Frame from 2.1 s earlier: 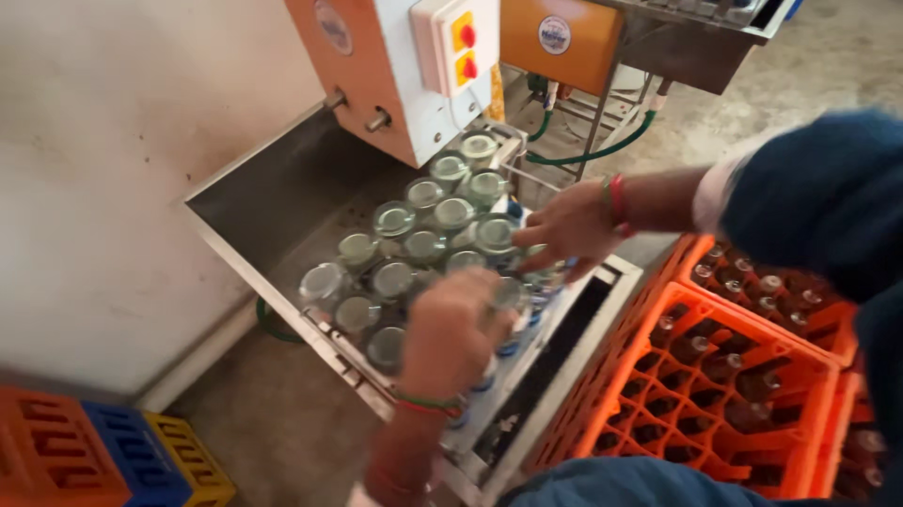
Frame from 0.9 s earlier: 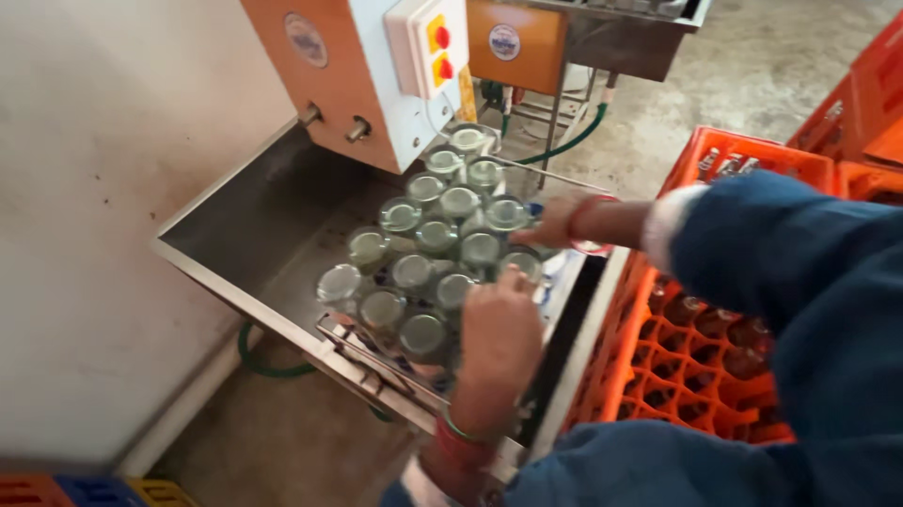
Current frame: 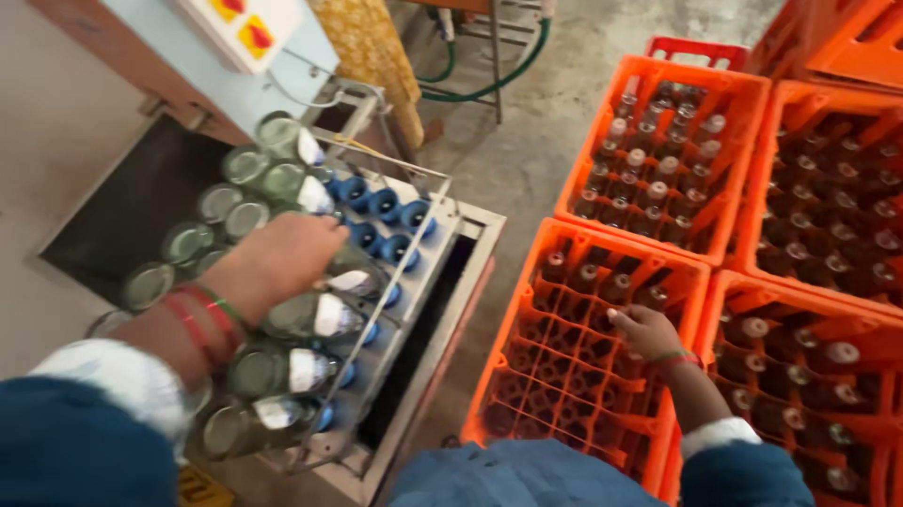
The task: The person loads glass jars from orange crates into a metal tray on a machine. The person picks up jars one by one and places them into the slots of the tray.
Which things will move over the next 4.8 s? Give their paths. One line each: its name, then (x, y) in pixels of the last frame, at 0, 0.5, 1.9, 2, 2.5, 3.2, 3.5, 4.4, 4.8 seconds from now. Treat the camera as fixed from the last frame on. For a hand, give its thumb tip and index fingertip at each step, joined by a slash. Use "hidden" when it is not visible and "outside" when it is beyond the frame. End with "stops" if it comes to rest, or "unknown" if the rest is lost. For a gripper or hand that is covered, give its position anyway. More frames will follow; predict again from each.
clear glass bottle with white label: (587, 282) hidden (328, 196) (333, 204) (337, 226) (319, 211) (329, 218) (332, 225) (320, 207)
clear glass bottle with white label: (353, 273) hidden (335, 265) stops
left hand: (316, 282)/(330, 244) (348, 254)/(368, 216) (339, 190)/(317, 150) (343, 198)/(315, 160) (347, 211)/(313, 194) (280, 248)/(248, 220) (321, 308)/(303, 252) (325, 307)/(311, 250) (368, 412)/(362, 352)
right hand: (609, 313)/(612, 325) (576, 273)/(577, 268) (539, 188)/(530, 182) (570, 194)/(562, 189) (690, 248)/(705, 247) (303, 205)/(277, 191) (329, 209)/(305, 204) (307, 225)/(325, 190) (573, 297)/(592, 291)

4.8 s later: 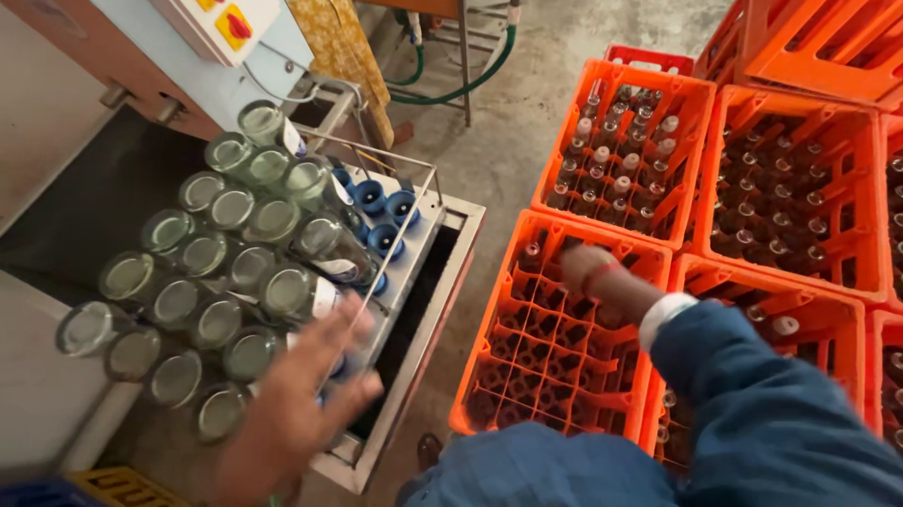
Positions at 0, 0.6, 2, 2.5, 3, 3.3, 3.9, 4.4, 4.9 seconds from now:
clear glass bottle with white label: (531, 259) (530, 259) (300, 128) (295, 125) (311, 159) (310, 147) (313, 130) (304, 134) (304, 134)
left hand: (366, 387)/(360, 328) (430, 403)/(432, 369) (309, 133)/(279, 89) (298, 134)/(280, 126) (315, 193)/(302, 164) (316, 194)/(303, 163) (323, 193)/(307, 167) (313, 236)/(299, 190) (417, 380)/(418, 338)
right hand: (559, 289)/(577, 284) (518, 257)/(525, 256) (459, 98)/(453, 85) (339, 119)/(320, 96) (305, 150)/(297, 145) (299, 152)/(305, 143) (278, 150)/(300, 128) (475, 177)/(473, 160) (586, 290)/(586, 293)

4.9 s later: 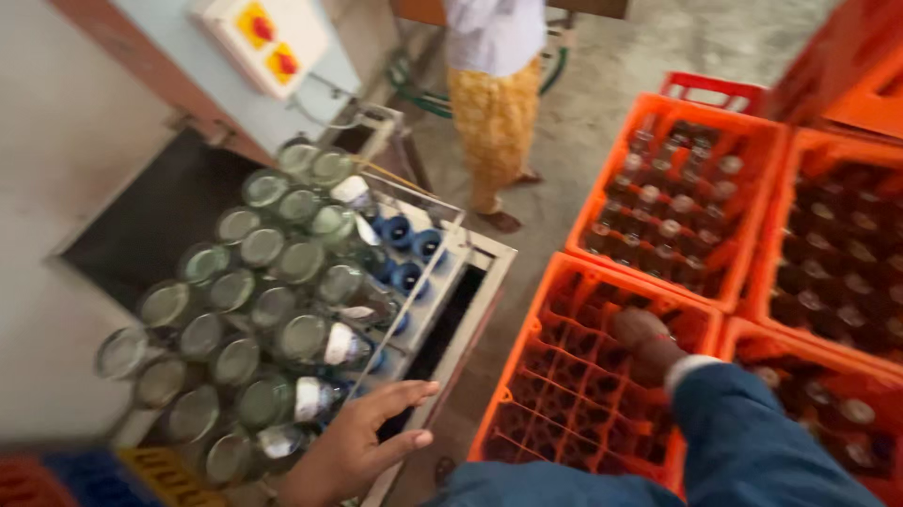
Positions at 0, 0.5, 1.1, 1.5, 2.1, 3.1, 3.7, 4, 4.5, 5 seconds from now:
clear glass bottle with white label: (625, 331) (501, 189) (351, 175) (357, 177) (355, 185) (343, 213) (358, 197) stops
clear glass bottle with white label: (640, 370) (640, 370) (640, 370) (640, 370) (640, 370) (640, 370) (640, 370) (644, 365) (647, 367) (240, 226)
left hand: (422, 439)/(428, 391) (385, 283)/(381, 232) (371, 181)/(320, 125) (381, 187)/(336, 143) (345, 175)/(346, 172) (360, 191)/(369, 175) (350, 356)/(362, 317) (356, 410)/(368, 372) (326, 395)/(337, 355) (215, 219)/(194, 158)
right hand: (618, 332)/(618, 334) (563, 150)/(561, 123) (392, 221)/(391, 201) (387, 204)/(378, 157) (372, 204)/(345, 153) (378, 186)/(383, 180) (633, 331)/(639, 328) (632, 359)/(637, 342) (646, 338)/(676, 337) (420, 198)/(414, 171)

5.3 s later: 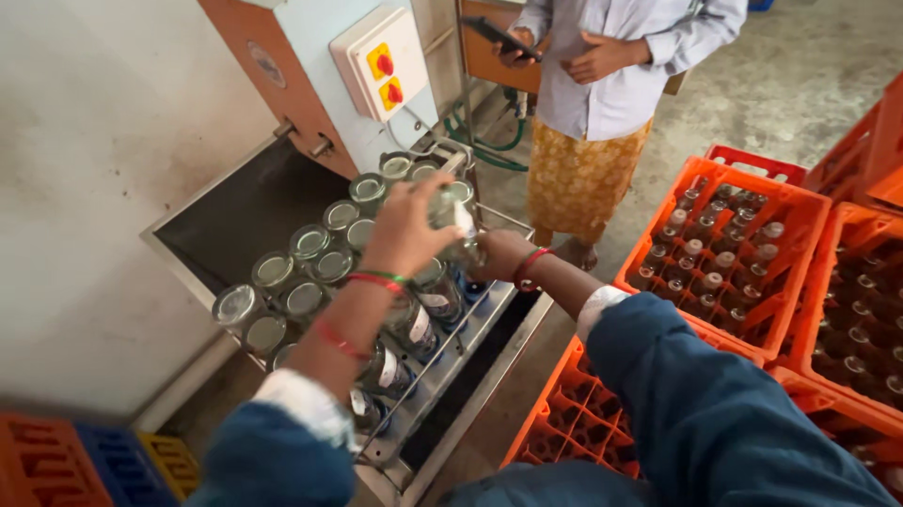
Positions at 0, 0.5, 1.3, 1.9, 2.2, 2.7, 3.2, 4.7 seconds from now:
clear glass bottle with white label: (457, 225) (474, 236) (470, 258) (471, 249) stops
clear glass bottle with white label: hidden hidden hidden (702, 400) (702, 379) (703, 354) (461, 146) (489, 216)
left hand: (460, 232)/(446, 176) (468, 250)/(465, 210) (459, 226)/(462, 225) (522, 385)/(527, 357) (509, 389)/(511, 361) (455, 334)/(459, 309) (452, 147)/(425, 85) (474, 213)/(475, 206)
right hand: (467, 277)/(474, 254) (483, 253)/(470, 212) (455, 255)/(477, 218) (698, 380)/(697, 381) (694, 371)/(699, 377) (699, 340)/(731, 347) (534, 202)/(530, 181) (485, 221)/(494, 186)

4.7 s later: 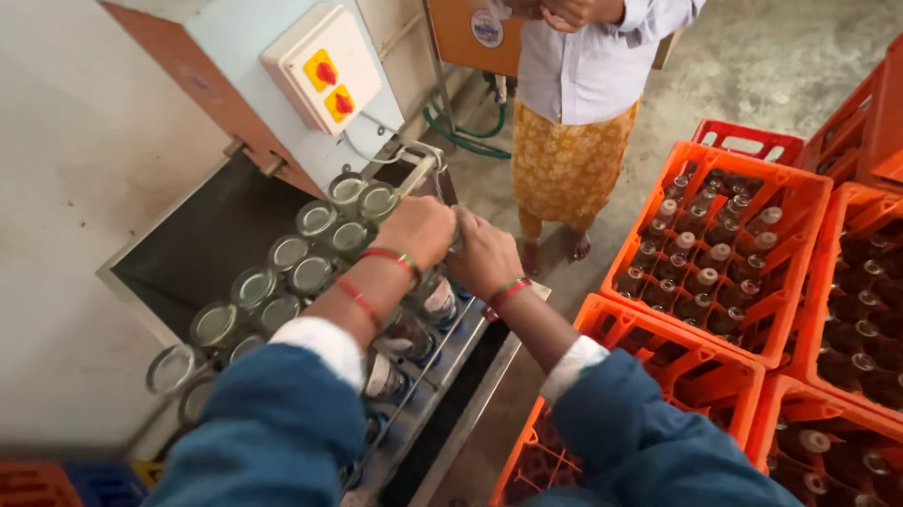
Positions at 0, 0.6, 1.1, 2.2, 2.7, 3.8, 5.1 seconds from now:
clear glass bottle with white label: (381, 377) (381, 377) (347, 386) (346, 382) (352, 363) (356, 383) (325, 402)
left hand: (436, 239)/(437, 230) (358, 353)/(335, 296) (322, 435)/(292, 389) (279, 473)/(252, 447) (276, 476)/(262, 434) (320, 429)/(314, 397) (335, 416)/(293, 402)
right hand: (445, 250)/(452, 211) (497, 317)/(508, 269) (368, 346)/(328, 321) (295, 491)/(254, 448) (312, 458)/(263, 418) (364, 367)/(340, 336) (398, 336)/(375, 293)

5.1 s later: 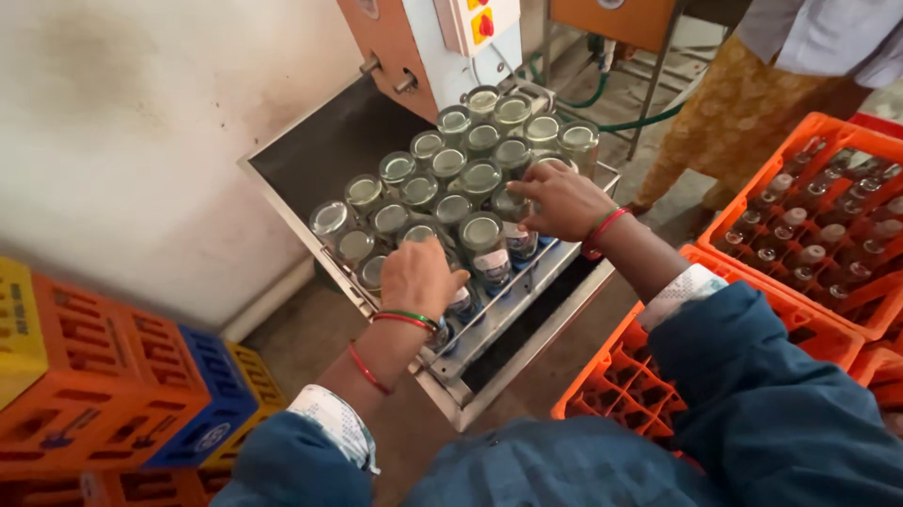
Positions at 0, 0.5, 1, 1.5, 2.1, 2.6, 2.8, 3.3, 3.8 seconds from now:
left hand: (467, 277)/(433, 260) (469, 276)/(430, 241) (457, 294)/(429, 241) (450, 304)/(432, 257) (460, 296)/(432, 257) (454, 309)/(447, 258) (460, 290)/(439, 255) (465, 283)/(441, 250) (417, 340)/(423, 291)
right hand: (523, 227)/(508, 188) (523, 227)/(510, 187) (533, 234)/(535, 218) (452, 325)/(466, 298) (455, 321)/(465, 296) (459, 325)/(463, 307) (458, 325)/(464, 303) (458, 321)/(464, 296) (717, 360)/(727, 335)

